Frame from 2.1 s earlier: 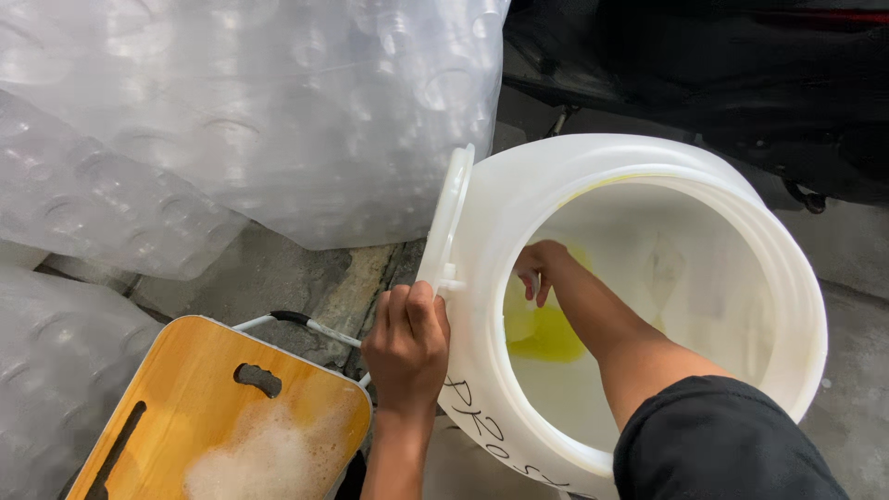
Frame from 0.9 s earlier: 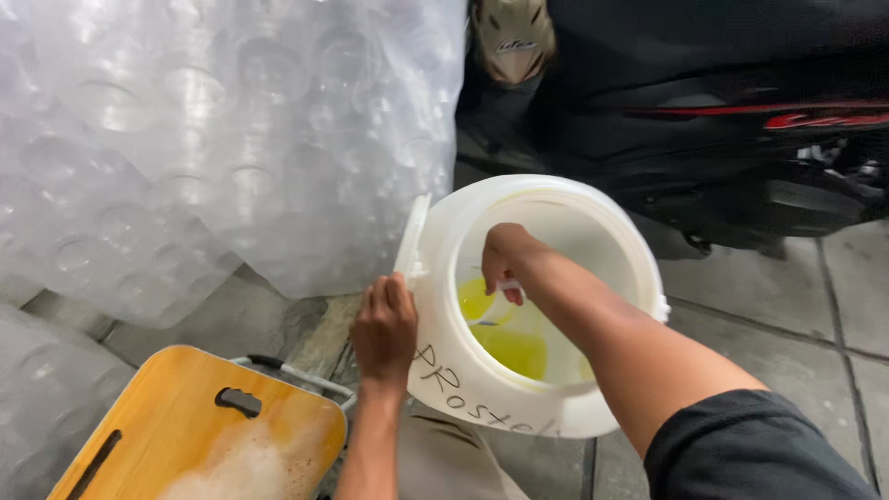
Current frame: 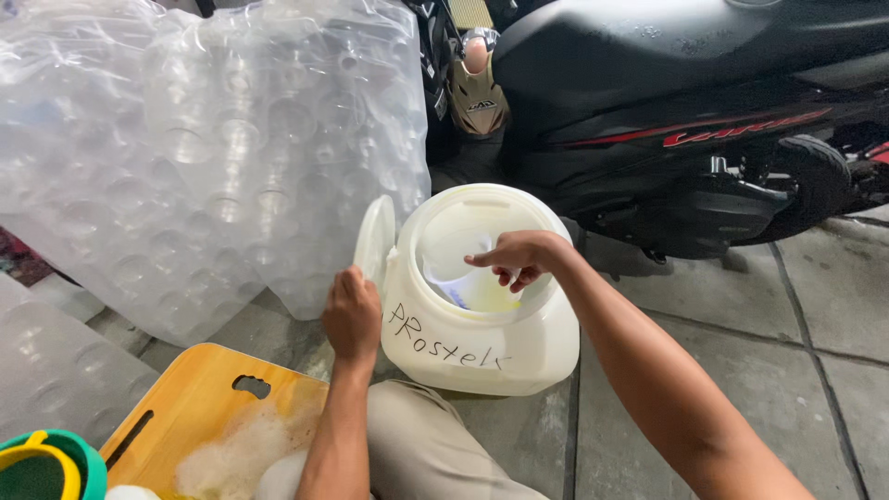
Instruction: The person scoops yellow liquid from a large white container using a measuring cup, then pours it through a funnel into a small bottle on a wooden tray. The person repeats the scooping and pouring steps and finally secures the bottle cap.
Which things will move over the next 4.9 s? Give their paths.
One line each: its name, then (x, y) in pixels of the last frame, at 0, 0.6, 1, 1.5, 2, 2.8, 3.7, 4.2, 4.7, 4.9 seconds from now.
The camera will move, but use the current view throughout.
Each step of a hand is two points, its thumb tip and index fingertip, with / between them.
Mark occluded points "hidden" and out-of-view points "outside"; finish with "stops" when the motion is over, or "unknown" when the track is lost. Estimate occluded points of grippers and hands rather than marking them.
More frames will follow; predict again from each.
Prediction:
round white lid: (374, 247) (325, 211) (450, 232) (487, 256) (483, 257) (490, 245) (490, 245) hidden hidden hidden
translucent measuring cup: (461, 264) (505, 186) (508, 145) (497, 192) (493, 204) (278, 278) (95, 377) (96, 389) stops
green funnel with yellow strainer: (44, 469) (44, 469) (44, 469) (44, 469) (44, 469) (44, 469) (107, 449) stops
left hand: (358, 278)/(358, 279) (275, 260)/(260, 252) (389, 250)/(380, 242) (420, 271)/(411, 241) (420, 271)/(406, 242) (228, 408)/(207, 395) outside outside outside outside
right hand: (468, 261)/(498, 273) (547, 177)/(558, 195) (556, 135)/(582, 161) (527, 190)/(559, 212) (517, 221)/(542, 241) (326, 201)/(363, 241) (42, 292)/(109, 309) (7, 329)/(73, 338) outside/(81, 337) (1, 341)/(76, 339)

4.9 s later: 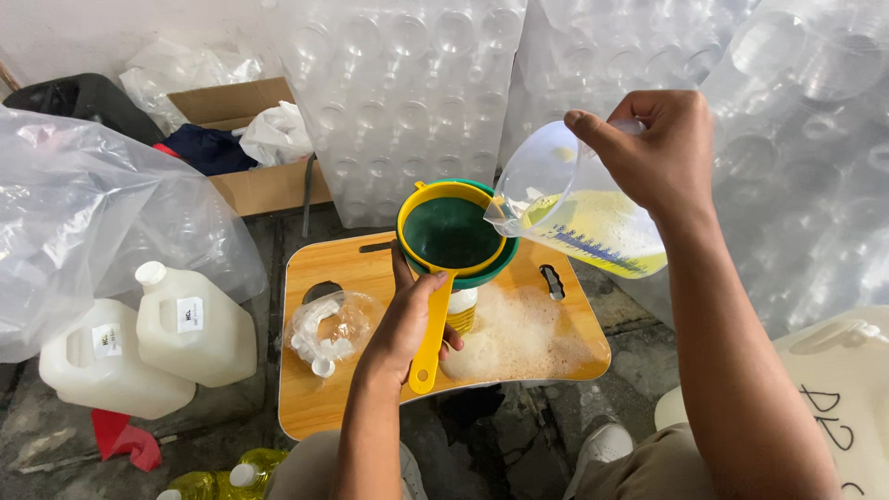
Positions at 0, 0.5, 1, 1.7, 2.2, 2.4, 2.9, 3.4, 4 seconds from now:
translucent measuring cup: (576, 200) (564, 198) (559, 199) (556, 198) stops
right hand: (569, 115)/(606, 154) (556, 122)/(594, 150) (546, 123)/(585, 151) (544, 120)/(584, 148) (542, 119)/(581, 146) stops

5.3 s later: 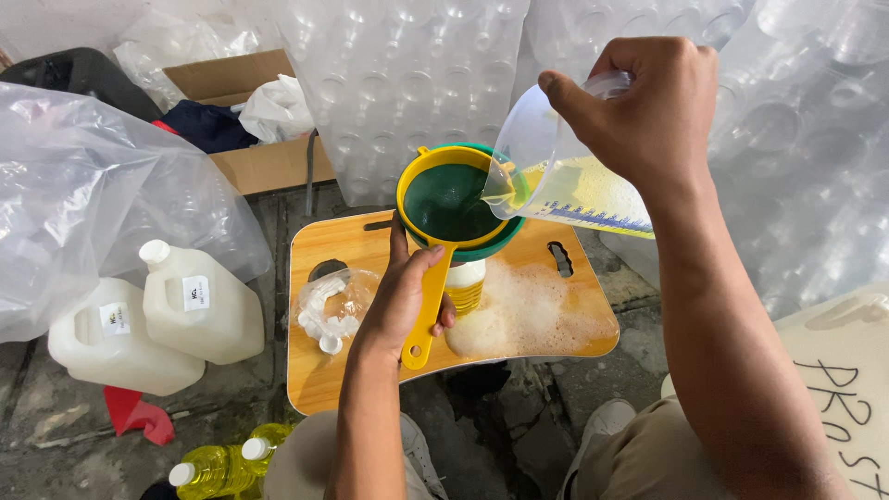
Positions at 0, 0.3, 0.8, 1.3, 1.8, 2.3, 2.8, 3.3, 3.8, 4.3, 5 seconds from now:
right hand: (550, 77)/(599, 108) (552, 77)/(600, 107) (554, 74)/(605, 109) (552, 73)/(605, 104) (551, 69)/(604, 102) (547, 70)/(602, 96) (545, 70)/(595, 86) stops

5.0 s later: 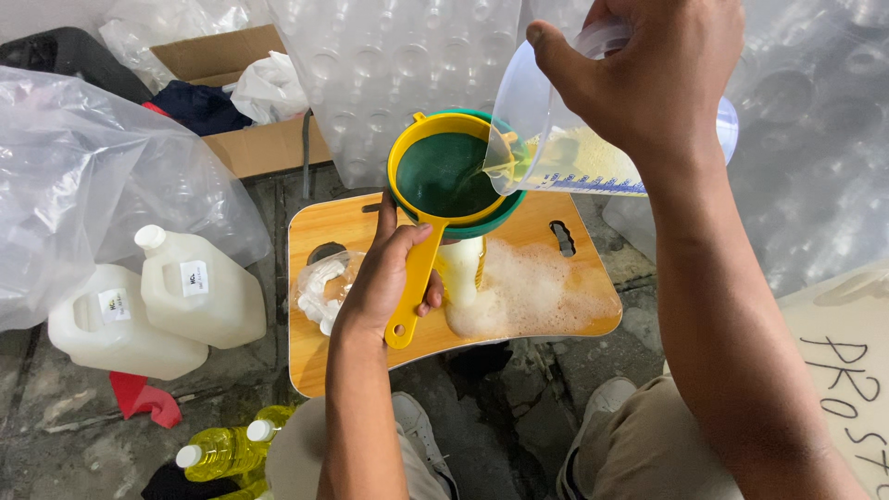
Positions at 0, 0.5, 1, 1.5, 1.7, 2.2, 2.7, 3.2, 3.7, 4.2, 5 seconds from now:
translucent measuring cup: (585, 125) (588, 123) (586, 124) (585, 122) (586, 121) (588, 122) (589, 119) (591, 120) (590, 119) (573, 123) (574, 211)
green funnel with yellow strainer: (451, 172) (451, 171) (452, 172) (452, 171) (451, 170) (452, 170) (451, 168) (452, 170) (453, 170) (452, 169) (469, 139)
left hand: (426, 233)/(414, 178) (424, 231)/(418, 180) (424, 231)/(413, 178) (424, 230)/(418, 180) (424, 230)/(413, 177) (424, 229)/(418, 178) (423, 229)/(417, 179) (425, 229)/(419, 182) (426, 231)/(417, 175) (426, 228)/(422, 180) (440, 204)/(409, 151)
right hand: (542, 29)/(596, 48) (544, 26)/(599, 44) (543, 26)/(596, 46) (537, 27)/(594, 49) (537, 25)/(593, 49) (539, 24)/(596, 50) (538, 20)/(597, 47) (537, 20)/(595, 40) (533, 24)/(592, 42) (576, 12)/(627, 49) (633, 167)/(637, 208)

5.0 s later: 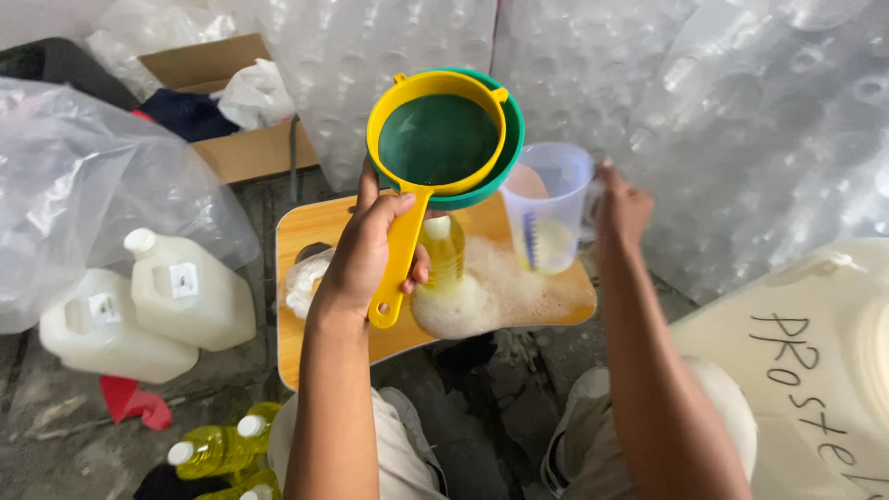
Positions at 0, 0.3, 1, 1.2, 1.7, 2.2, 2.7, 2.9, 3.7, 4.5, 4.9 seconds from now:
translucent measuring cup: (547, 206) (533, 232) (544, 260) stops
green funnel with yellow strainer: (442, 137) (518, 134) (544, 207) (557, 209) stops
left hand: (413, 197)/(386, 149) (495, 188)/(461, 144) (539, 235)/(500, 215) (551, 242)/(509, 217) (477, 250)/(464, 231) (322, 313)/(315, 290) (324, 315)/(310, 311) (321, 320)/(299, 305) (316, 321)/(296, 299) (429, 274)/(404, 227) (450, 266)/(418, 212)
right hand: (598, 162)/(603, 201) (579, 209)/(571, 230) (586, 235)/(575, 249) (615, 231)/(590, 252) (627, 149)/(580, 192) (346, 301)/(336, 300) (323, 288)/(331, 292) (319, 317)/(338, 305) (317, 301)/(304, 296) (437, 231)/(426, 209) (434, 232)/(424, 218)

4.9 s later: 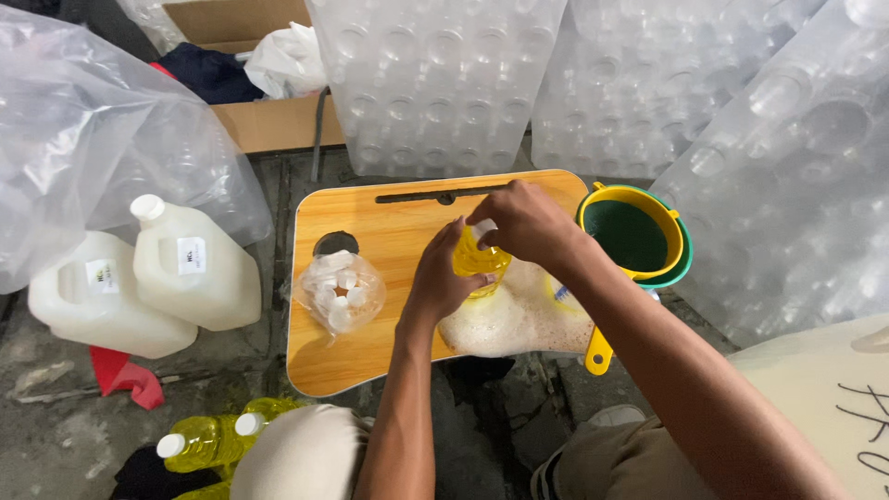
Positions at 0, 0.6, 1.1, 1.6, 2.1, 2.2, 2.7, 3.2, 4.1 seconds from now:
left hand: (494, 282)/(464, 217) (494, 277)/(467, 215) (494, 280)/(467, 222) (497, 275)/(467, 217) (493, 277)/(470, 215) (493, 278)/(469, 222) (489, 280)/(468, 220) (496, 275)/(467, 216) (460, 314)/(441, 241)
right hand: (481, 242)/(471, 224) (461, 213)/(485, 206) (456, 218)/(490, 216) (478, 238)/(486, 217) (469, 226)/(478, 187) (462, 232)/(473, 197) (468, 219)/(479, 185) (470, 221)/(488, 215) (580, 250)/(569, 236)

